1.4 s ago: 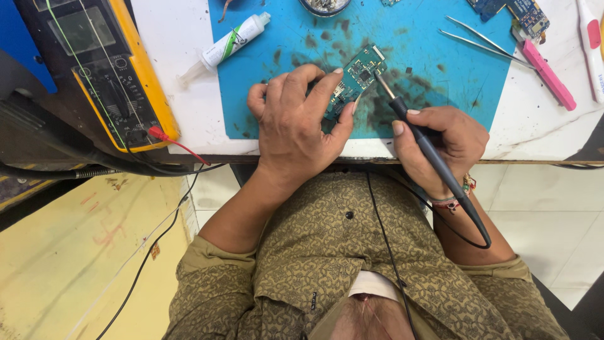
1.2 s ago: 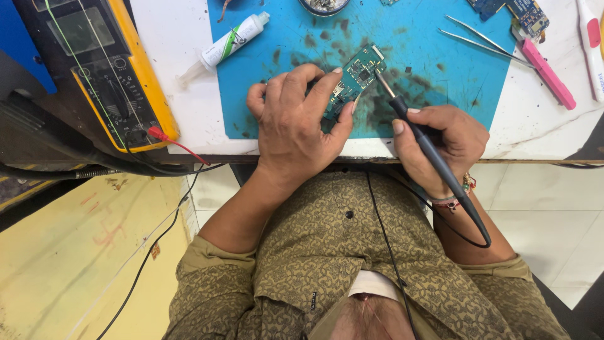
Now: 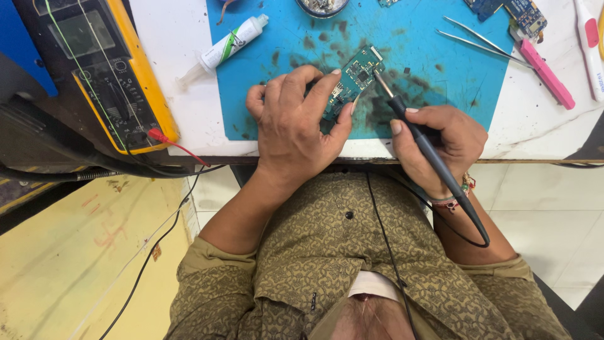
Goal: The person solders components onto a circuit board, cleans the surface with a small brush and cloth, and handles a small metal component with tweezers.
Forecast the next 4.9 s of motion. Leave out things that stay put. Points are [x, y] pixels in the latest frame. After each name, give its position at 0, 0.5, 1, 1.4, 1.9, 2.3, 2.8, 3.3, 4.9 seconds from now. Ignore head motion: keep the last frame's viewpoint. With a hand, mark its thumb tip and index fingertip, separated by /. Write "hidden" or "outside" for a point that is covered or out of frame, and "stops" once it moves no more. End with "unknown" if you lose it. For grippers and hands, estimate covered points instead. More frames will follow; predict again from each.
green circuit board: [351, 82] [350, 80] [349, 81] [349, 80] [352, 81] [353, 81] [352, 82] [352, 81] [366, 102]
left hand: [351, 107]/[337, 73] [350, 107]/[336, 72] [350, 106]/[336, 72] [350, 107]/[336, 73] [351, 106]/[337, 72] [351, 107]/[337, 72] [351, 106]/[337, 72] [351, 107]/[337, 72] [274, 189]/[264, 195]

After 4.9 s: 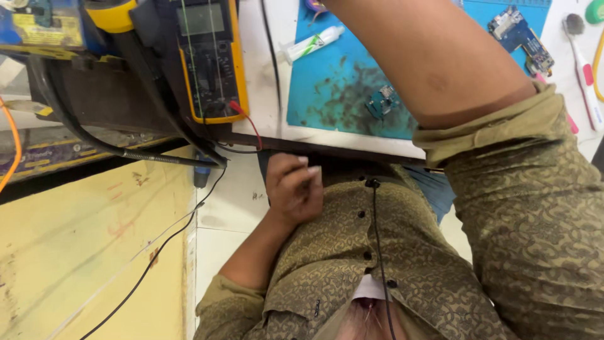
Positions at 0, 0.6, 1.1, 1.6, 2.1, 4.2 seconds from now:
green circuit board: [385, 100] [385, 100] [385, 100] [385, 100] [405, 86] [399, 84]
left hand: [320, 168]/[316, 167] [339, 172]/[342, 168] [351, 160]/[354, 154] [377, 112]/[376, 88] [384, 114]/[382, 84] [215, 100]/[223, 74]

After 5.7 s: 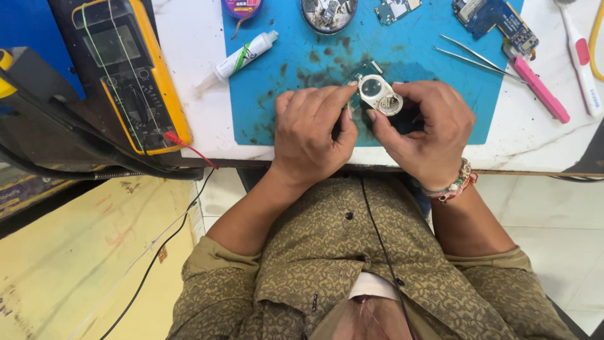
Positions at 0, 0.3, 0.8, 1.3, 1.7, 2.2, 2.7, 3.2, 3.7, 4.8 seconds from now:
right hand: [374, 111]/[397, 91] [372, 113]/[398, 93] [371, 113]/[399, 94] [371, 114]/[401, 98] stops

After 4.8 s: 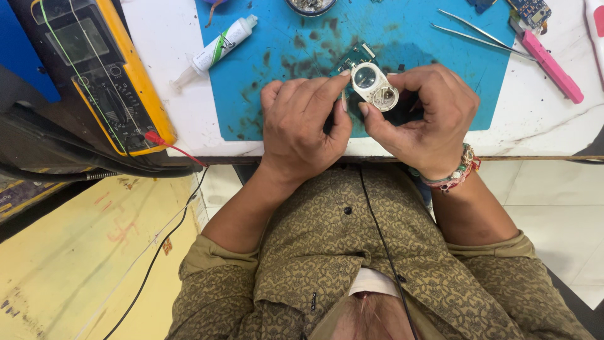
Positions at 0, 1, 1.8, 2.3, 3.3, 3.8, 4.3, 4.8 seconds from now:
green circuit board: [347, 80] [347, 89] [344, 96] [345, 92] [339, 86] stops
white magnifying loupe: [374, 87] [466, 47] stops
white and green flux syringe: [218, 49] [218, 49] [218, 49] [218, 49] [218, 49] [218, 49] [224, 71] [292, 108]
metal tweezers: [479, 37] [479, 37] [479, 37] [479, 37] [479, 37] [479, 37] [491, 35] [536, 83]
left hand: [340, 104]/[345, 71] [344, 104]/[345, 76] [345, 108]/[341, 79] [347, 106]/[342, 77] [340, 92]/[324, 57] [246, 65]/[211, 36] [240, 77]/[221, 57] [298, 115]/[290, 91]
right hand: [363, 103]/[399, 86] [439, 77]/[448, 66] [399, 93]/[404, 88] [417, 94]/[427, 96] [370, 87]/[381, 85] [378, 86]/[391, 91] [517, 80]/[525, 66] [543, 97]/[545, 90]

